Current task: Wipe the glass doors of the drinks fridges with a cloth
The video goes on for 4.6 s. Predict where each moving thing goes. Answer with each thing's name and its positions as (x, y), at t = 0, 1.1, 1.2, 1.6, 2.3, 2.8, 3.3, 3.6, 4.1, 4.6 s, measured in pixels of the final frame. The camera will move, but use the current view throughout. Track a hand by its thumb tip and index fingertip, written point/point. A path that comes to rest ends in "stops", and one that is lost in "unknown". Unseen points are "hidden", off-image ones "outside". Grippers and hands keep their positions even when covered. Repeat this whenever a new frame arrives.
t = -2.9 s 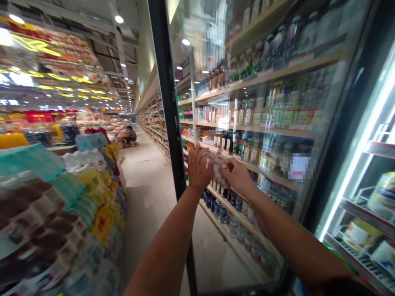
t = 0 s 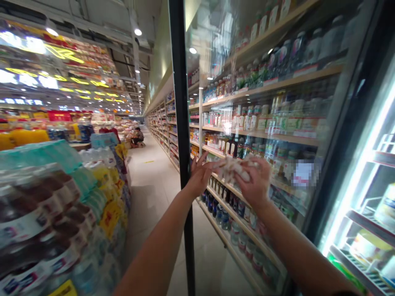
patterned beige cloth: (231, 169) (231, 178) (233, 178) (217, 146) (219, 133) (216, 135) (223, 85) (220, 162) (222, 116) (235, 146)
black-framed glass fridge door: (262, 140) (259, 128) (257, 128) (260, 129) (267, 133) (262, 133) (261, 132) (261, 139) (271, 134) (267, 138)
left hand: (210, 166)/(221, 169) (236, 179)/(241, 172) (236, 175)/(237, 172) (223, 144)/(219, 138) (218, 145)/(223, 123) (222, 149)/(216, 128) (230, 105)/(222, 83) (225, 170)/(228, 158) (233, 126)/(220, 112) (237, 158)/(238, 145)
right hand: (237, 171)/(238, 167) (274, 163)/(284, 149) (273, 164)/(285, 150) (278, 166)/(289, 151) (281, 167)/(292, 153) (273, 164)/(284, 150) (269, 163)/(278, 150) (268, 163)/(276, 150) (282, 153)/(291, 138) (285, 154)/(291, 140)

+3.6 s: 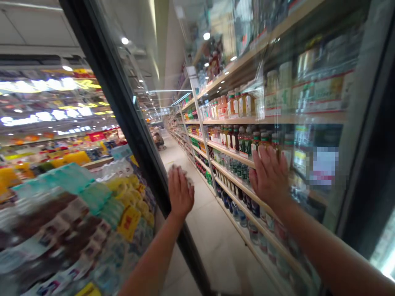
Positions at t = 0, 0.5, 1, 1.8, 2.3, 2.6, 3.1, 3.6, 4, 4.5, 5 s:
patterned beige cloth: (180, 177) (151, 119) (191, 155) (218, 150) (255, 210) (236, 165) (268, 183) (214, 212) (184, 236) (201, 202) (187, 160)
black-framed glass fridge door: (235, 136) (238, 128) (236, 134) (233, 141) (231, 137) stops
left hand: (193, 185)/(185, 172) (172, 130)/(151, 112) (198, 171)/(196, 152) (226, 173)/(229, 152) (253, 231)/(270, 220) (234, 183)/(249, 166) (261, 194)/(284, 180) (213, 219)/(223, 209) (193, 232)/(184, 225) (207, 208)/(207, 198) (199, 170)/(188, 148)
right hand: (250, 170)/(254, 152) (268, 153)/(277, 128) (273, 155)/(278, 131) (282, 157)/(282, 132) (284, 157)/(282, 131) (284, 157)/(284, 132) (285, 157)/(282, 132) (283, 158)/(285, 134) (282, 158)/(283, 134) (281, 156)/(281, 132) (281, 156)/(281, 132)

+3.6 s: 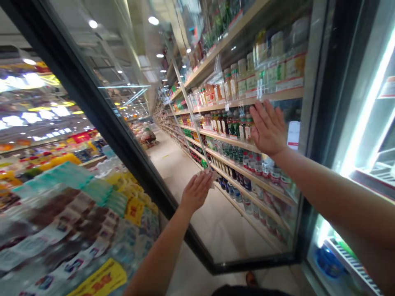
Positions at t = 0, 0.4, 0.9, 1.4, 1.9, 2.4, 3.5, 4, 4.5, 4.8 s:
patterned beige cloth: (205, 178) (183, 199) (193, 172) (177, 138) (206, 133) (193, 99) (203, 124) (182, 115) (180, 119) (191, 113)
black-framed glass fridge door: (213, 115) (211, 116) (214, 114) (212, 115) (212, 111) (210, 111) (203, 111) (203, 112) (208, 110) (208, 110)
left hand: (205, 184)/(211, 173) (190, 197)/(181, 190) (199, 177)/(197, 167) (188, 145)/(177, 128) (205, 143)/(207, 123) (202, 115)/(192, 89) (207, 140)/(212, 118) (192, 139)/(191, 115) (160, 123)/(149, 97) (153, 121)/(133, 97)
right hand: (253, 128)/(250, 107) (252, 128)/(250, 107) (252, 127)/(249, 106) (252, 127)/(248, 106) (252, 127)/(248, 106) (252, 127)/(248, 106) (252, 128)/(248, 107) (248, 127)/(245, 105) (178, 138)/(161, 125) (189, 130)/(173, 120)

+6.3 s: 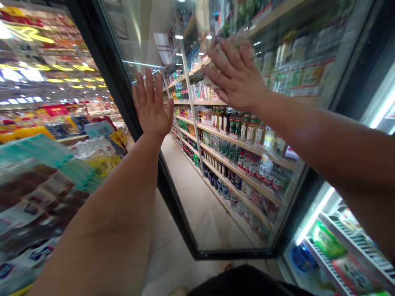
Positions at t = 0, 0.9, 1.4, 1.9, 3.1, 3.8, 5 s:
patterned beige cloth: (227, 61) (275, 40) (295, 49) (295, 55) (326, 30) (320, 49) (325, 18)
black-framed glass fridge door: (227, 102) (234, 101) (233, 100) (233, 101) (232, 101) (234, 102) (236, 102)
right hand: (220, 83)/(209, 56) (254, 71)/(251, 39) (267, 73)/(267, 42) (272, 81)/(270, 53) (299, 45)/(318, 6) (294, 70)/(311, 33) (292, 43)/outside

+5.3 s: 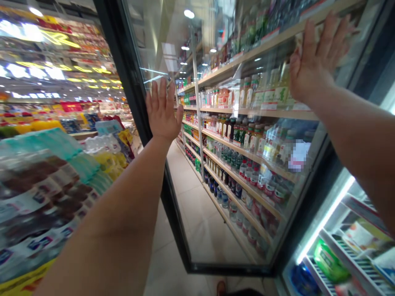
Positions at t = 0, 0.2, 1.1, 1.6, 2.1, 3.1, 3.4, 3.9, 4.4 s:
patterned beige cloth: (322, 38) (320, 43) (249, 23) (216, 85) (199, 57) (215, 110) (233, 114) (254, 119) (295, 112)
black-framed glass fridge door: (238, 112) (240, 111) (213, 105) (206, 109) (203, 112) (204, 113) (207, 114) (210, 113) (213, 112)
left hand: (186, 107)/(172, 85) (185, 108)/(172, 86) (175, 108)/(169, 85) (174, 108)/(169, 87) (172, 112)/(166, 87) stops
right hand: (291, 60)/(311, 22) (289, 61)/(310, 23) (228, 45)/(240, 4) (206, 107)/(196, 83) (185, 73)/(183, 47) (205, 124)/(199, 105) (218, 119)/(222, 99) (239, 122)/(248, 102) (276, 116)/(297, 96)

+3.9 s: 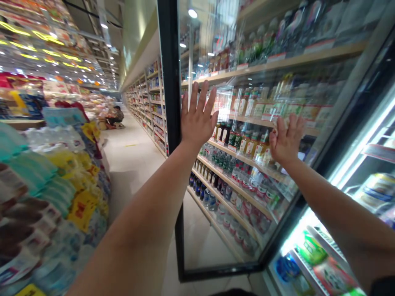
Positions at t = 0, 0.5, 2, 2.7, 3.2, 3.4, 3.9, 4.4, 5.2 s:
patterned beige cloth: (289, 130) (321, 127) (297, 87) (261, 109) (247, 100) (263, 71) (253, 81) (235, 136) (235, 146)
black-framed glass fridge door: (252, 120) (251, 119) (248, 118) (247, 118) (247, 118) (247, 118) (247, 119) (253, 120) (260, 122)
right hand: (273, 131)/(281, 114) (305, 129)/(319, 114) (277, 94)/(294, 73) (242, 118)/(246, 99) (229, 114)/(228, 93) (239, 86)/(244, 62) (232, 94)/(236, 68) (224, 151)/(213, 138) (233, 153)/(233, 133)

